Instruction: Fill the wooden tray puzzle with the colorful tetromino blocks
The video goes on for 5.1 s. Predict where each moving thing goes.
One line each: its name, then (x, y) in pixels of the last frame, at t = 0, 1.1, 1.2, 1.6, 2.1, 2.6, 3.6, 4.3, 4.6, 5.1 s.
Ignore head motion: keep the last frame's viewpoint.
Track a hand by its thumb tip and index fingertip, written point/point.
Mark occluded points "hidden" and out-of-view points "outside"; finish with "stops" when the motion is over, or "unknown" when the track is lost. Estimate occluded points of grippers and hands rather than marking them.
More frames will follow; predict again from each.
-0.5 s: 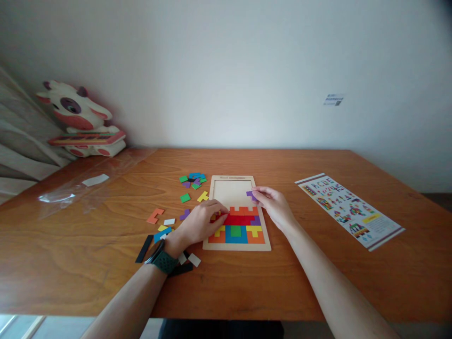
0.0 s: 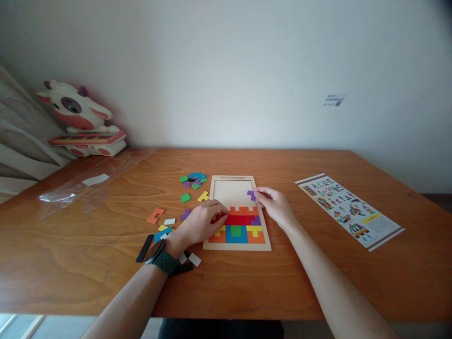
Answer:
purple Z-shaped block: (252, 195) (250, 203) (251, 203) (252, 205) stops
yellow T-shaped block: (203, 197) (203, 197) (203, 197) (203, 197) (203, 197) (203, 197) (203, 197) (208, 196) (206, 195) (219, 203)
left hand: (226, 216)/(229, 216) (225, 217)/(228, 218) (225, 217)/(228, 218) (224, 217)/(228, 217) (224, 217)/(229, 215) (224, 216)/(228, 215) (199, 199)/(204, 197) (209, 202)/(210, 200) (201, 200)/(207, 195) (213, 203)/(219, 203)
right hand: (254, 192)/(252, 191) (253, 200)/(243, 199) (254, 199)/(243, 199) (252, 202)/(243, 202) (250, 204)/(244, 201) (250, 202)/(251, 205) (251, 200)/(250, 204) (250, 201)/(249, 205) (250, 200)/(249, 205) (247, 200)/(245, 202)

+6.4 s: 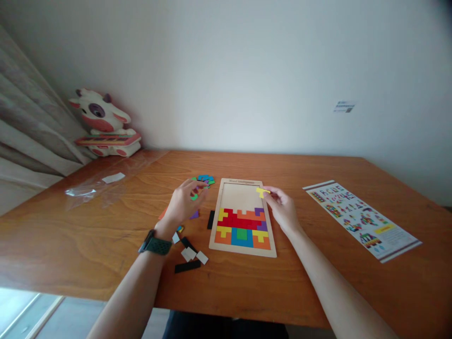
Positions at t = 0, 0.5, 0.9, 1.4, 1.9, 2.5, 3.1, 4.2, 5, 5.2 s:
yellow T-shaped block: (261, 192) (261, 193) (259, 195) (258, 195) (258, 194) (257, 193) (258, 193) hidden (232, 207) (232, 208)
blue L-shaped block: hidden hidden hidden hidden hidden hidden (213, 185) (241, 195) (244, 200) (245, 202)
pile of loose colorful blocks: (185, 241) (185, 241) (175, 247) (189, 214) (194, 209) (201, 206) (190, 199) stops
left hand: (206, 190)/(206, 187) (170, 242)/(169, 215) (200, 262)/(180, 216) (206, 211)/(197, 188) (216, 195)/(214, 182) (208, 194)/(213, 189) (215, 191)/(211, 191) (237, 197)/(240, 200) (231, 200)/(232, 204) (236, 211)/(237, 213)
right hand: (263, 192)/(262, 188) (263, 193)/(263, 190) (262, 194)/(262, 192) (261, 194)/(261, 192) (261, 193)/(261, 192) (260, 192)/(259, 191) (262, 192)/(260, 191) (248, 202)/(247, 206) (250, 200)/(246, 200) (249, 202)/(244, 202)

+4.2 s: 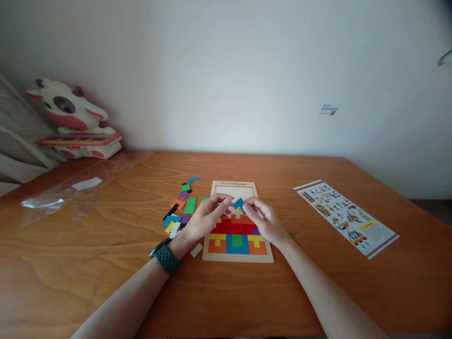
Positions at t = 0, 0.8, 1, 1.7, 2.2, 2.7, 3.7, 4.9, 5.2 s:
yellow T-shaped block: hidden (226, 212) (226, 213) (227, 217) (221, 198) (228, 204) hidden (226, 213) (227, 213)
blue L-shaped block: (239, 204) (240, 206) (241, 209) (242, 214) (242, 214) (242, 214) (242, 214) hidden hidden
left hand: (232, 202)/(234, 204) (225, 205)/(226, 209) (230, 217)/(232, 218) (229, 210)/(231, 213) (219, 196)/(217, 196) (227, 204)/(224, 203) (224, 210)/(228, 211) (219, 211)/(227, 210) (219, 207)/(225, 206)
right hand: (243, 206)/(241, 211) (244, 203)/(240, 204) (243, 205)/(239, 206) (243, 204)/(240, 205) (243, 193)/(241, 202) (231, 204)/(229, 201) (231, 205)/(227, 199) (232, 211)/(229, 210) (233, 210)/(230, 211)

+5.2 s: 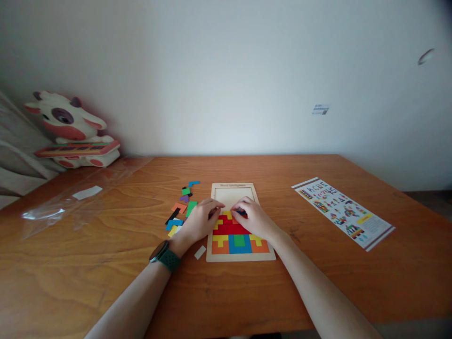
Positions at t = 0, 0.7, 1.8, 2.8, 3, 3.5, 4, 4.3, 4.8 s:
purple block: (210, 216) (210, 216) (209, 216) (186, 194) (186, 194) (194, 197) (205, 201) (213, 207) (219, 211)
left hand: (220, 209)/(226, 208) (165, 186)/(163, 183) (204, 219)/(209, 216) (186, 195)/(185, 194) (187, 197)/(188, 193) (193, 199)/(193, 192) (207, 203)/(203, 195) (213, 207)/(210, 203) (218, 208)/(218, 206)

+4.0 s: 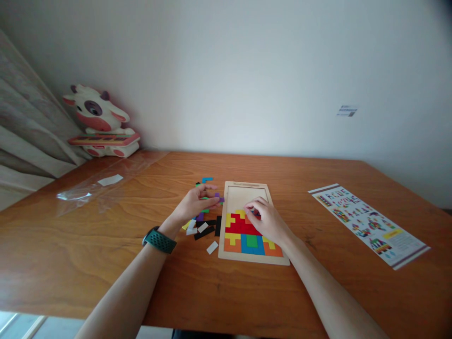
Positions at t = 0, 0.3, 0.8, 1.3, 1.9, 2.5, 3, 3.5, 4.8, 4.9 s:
purple block: (220, 198) (227, 203) (232, 209) stops
left hand: (222, 199)/(217, 191) (227, 204)/(223, 200) (231, 205)/(230, 203) (230, 209)/(233, 208) (203, 194)/(202, 189) (204, 203)/(200, 196) (211, 211)/(207, 201) (212, 207)/(209, 203) (222, 203)/(225, 201) (226, 204)/(227, 203)
right hand: (247, 210)/(244, 212) (246, 210)/(244, 213) (245, 211)/(242, 214) (245, 212)/(242, 213) (262, 193)/(259, 193) (274, 190)/(276, 191) (273, 191)/(275, 191) (272, 192)/(274, 191) (246, 212)/(243, 213) (245, 212)/(243, 215)

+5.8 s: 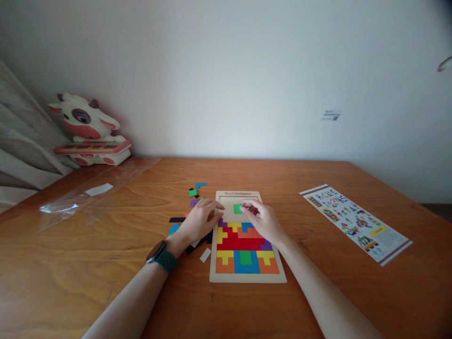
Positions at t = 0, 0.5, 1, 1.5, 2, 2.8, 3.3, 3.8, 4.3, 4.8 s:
green square block: (238, 209) (232, 217) (230, 217) (234, 217) stops
green square block: (201, 204) (201, 204) (201, 204) (201, 204) (200, 204) (199, 205) (210, 208) (224, 211) (238, 207) (248, 214)
left hand: (222, 212)/(225, 211) (218, 214)/(225, 212) (204, 202)/(205, 199) (203, 205)/(201, 201) (205, 207)/(210, 202) (206, 207)/(206, 200) (197, 202)/(200, 202) (222, 213)/(222, 213) (230, 221)/(236, 213) (200, 205)/(202, 198)
right hand: (242, 209)/(238, 205) (236, 215)/(231, 215) (230, 222)/(224, 216) (237, 218)/(230, 216) (240, 216)/(232, 213) (243, 211)/(238, 207) (243, 211)/(239, 206) (241, 205)/(237, 207) (240, 208)/(237, 201) (249, 213)/(243, 210)

